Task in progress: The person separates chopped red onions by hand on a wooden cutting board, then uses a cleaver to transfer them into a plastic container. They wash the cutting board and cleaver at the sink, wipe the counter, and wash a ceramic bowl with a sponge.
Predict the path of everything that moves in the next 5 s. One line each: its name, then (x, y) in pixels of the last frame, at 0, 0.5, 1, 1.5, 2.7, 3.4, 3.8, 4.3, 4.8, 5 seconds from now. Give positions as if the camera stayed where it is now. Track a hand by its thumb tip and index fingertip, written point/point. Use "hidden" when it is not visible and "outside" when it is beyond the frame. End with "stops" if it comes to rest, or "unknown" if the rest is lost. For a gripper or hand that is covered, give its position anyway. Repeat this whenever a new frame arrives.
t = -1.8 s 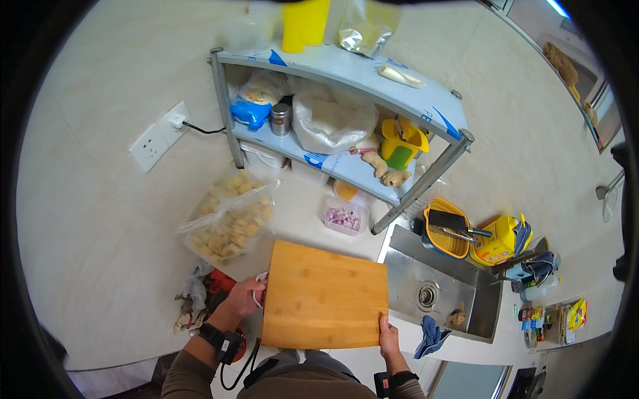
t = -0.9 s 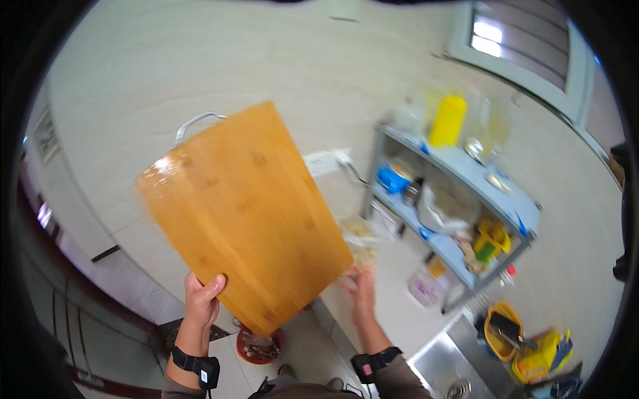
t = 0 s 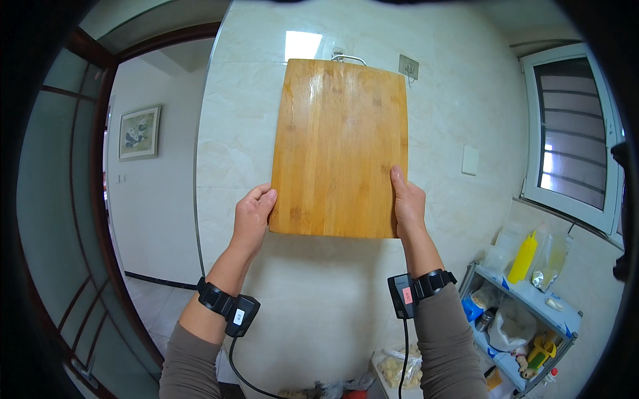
wooden cutting board: (340, 150) (337, 157) (308, 186) hidden hidden hidden hidden hidden hidden hidden
left hand: (273, 191)/(280, 187) (274, 191)/(278, 188) (264, 291)/(267, 284) outside outside outside outside outside unknown
right hand: (395, 167)/(384, 183) (382, 175)/(379, 188) (344, 323)/(344, 327) unknown

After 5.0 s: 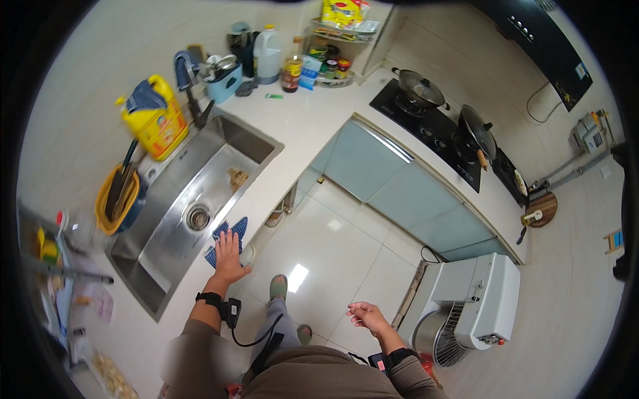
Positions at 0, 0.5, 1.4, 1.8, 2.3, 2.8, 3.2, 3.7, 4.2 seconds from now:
blue striped cloth: (228, 240) (278, 187) (404, 161) (448, 164) (444, 149) (350, 115) (289, 134) hidden hidden
left hand: (250, 269)/(233, 234) (282, 212)/(288, 195) (400, 146)/(402, 157) (433, 159)/(432, 163) (436, 155)/(441, 160) (342, 112)/(341, 112) (291, 137)/(283, 131) (461, 163)/(461, 160) (404, 350)/(400, 353)
right hand: (352, 309)/(348, 308) (343, 259)/(338, 259) (403, 178)/(396, 179) (460, 174)/(456, 175) (443, 152)/(436, 151) (419, 185)/(415, 186) (428, 275)/(424, 273) (403, 367)/(401, 363) outside

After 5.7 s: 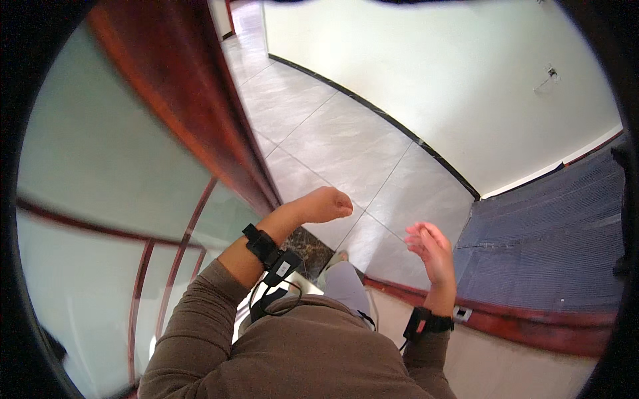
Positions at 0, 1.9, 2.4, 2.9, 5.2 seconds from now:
left hand: (351, 213)/(350, 209) (193, 48)/(191, 53) (149, 56)/(147, 59) (139, 55)/(138, 57) (248, 55)/(254, 54)

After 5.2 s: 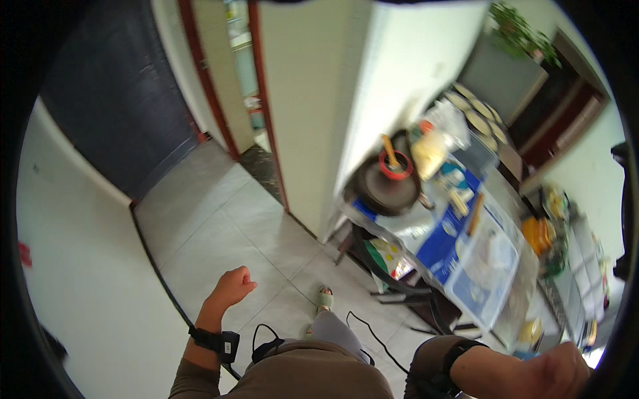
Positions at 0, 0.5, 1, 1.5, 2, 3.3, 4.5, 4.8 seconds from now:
left hand: (255, 284)/(246, 282) (195, 224)/(187, 227) (162, 145)/(162, 140) (242, 69)/(245, 68) (287, 32)/(289, 33) (321, 24)/(320, 25) (328, 32)/(327, 33) (327, 33)/(327, 34)

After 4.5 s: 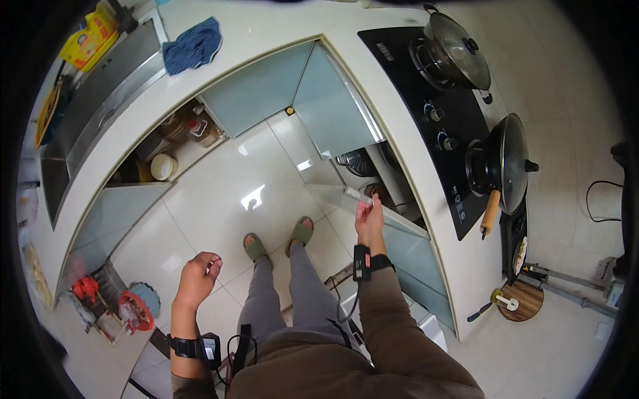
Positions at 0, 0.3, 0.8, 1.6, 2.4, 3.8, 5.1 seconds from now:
blue and white ceramic bowl: hidden hidden hidden hidden (377, 179) (359, 201) (279, 205)
pale blue cabinet door: (359, 206) (357, 242) (362, 246) stops
stack of bowls: hidden (392, 158) (392, 158) hidden (397, 174) (395, 177) (386, 170)
left hand: (220, 263)/(218, 260) (222, 251)/(222, 248) (289, 212)/(290, 209) (363, 176)/(365, 177) (377, 179)/(373, 165) (344, 217)/(340, 204) (265, 249)/(257, 235)
right hand: (381, 193)/(376, 198) (365, 260)/(363, 266) (359, 204)/(351, 206) (396, 167)/(391, 160) (385, 191)/(375, 189) (403, 201)/(397, 200) (377, 179)/(362, 178)

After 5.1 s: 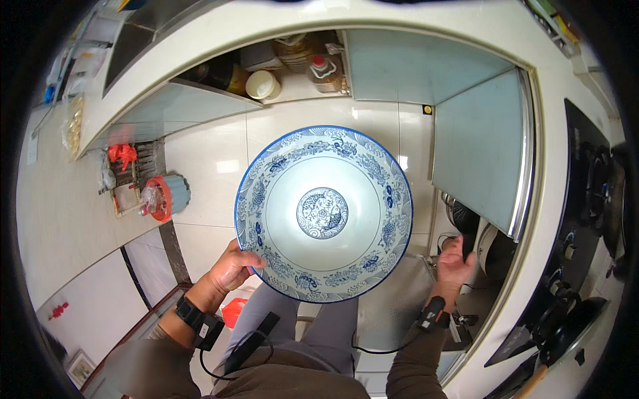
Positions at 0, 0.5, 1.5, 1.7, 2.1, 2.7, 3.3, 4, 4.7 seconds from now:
blue and white ceramic bowl: (323, 213) (319, 222) (318, 225) (322, 222) (323, 225) (321, 224) (319, 220) (315, 223) (314, 229)
metal faucet handle: hidden outside (481, 129) (483, 133) (486, 135) (486, 138) (496, 162) (500, 145) (500, 145)
steel wool scrubber: hidden (545, 184) (545, 184) (545, 184) (545, 184) (545, 184) (545, 184) (548, 177) (375, 261)
left hand: (260, 264)/(268, 236) (260, 280)/(266, 249) (252, 281)/(261, 253) (254, 275)/(265, 245) (251, 271)/(267, 240) (250, 268)/(265, 240) (242, 272)/(257, 242) (242, 279)/(254, 246) (247, 278)/(264, 245)
right hand: (476, 252)/(461, 237) (459, 233)/(443, 227) (493, 145)/(497, 129) (491, 149)/(492, 138) (493, 149)/(497, 149) (487, 152)/(494, 155) (481, 149)/(487, 143) (529, 164)/(531, 161) (407, 261)/(403, 249)

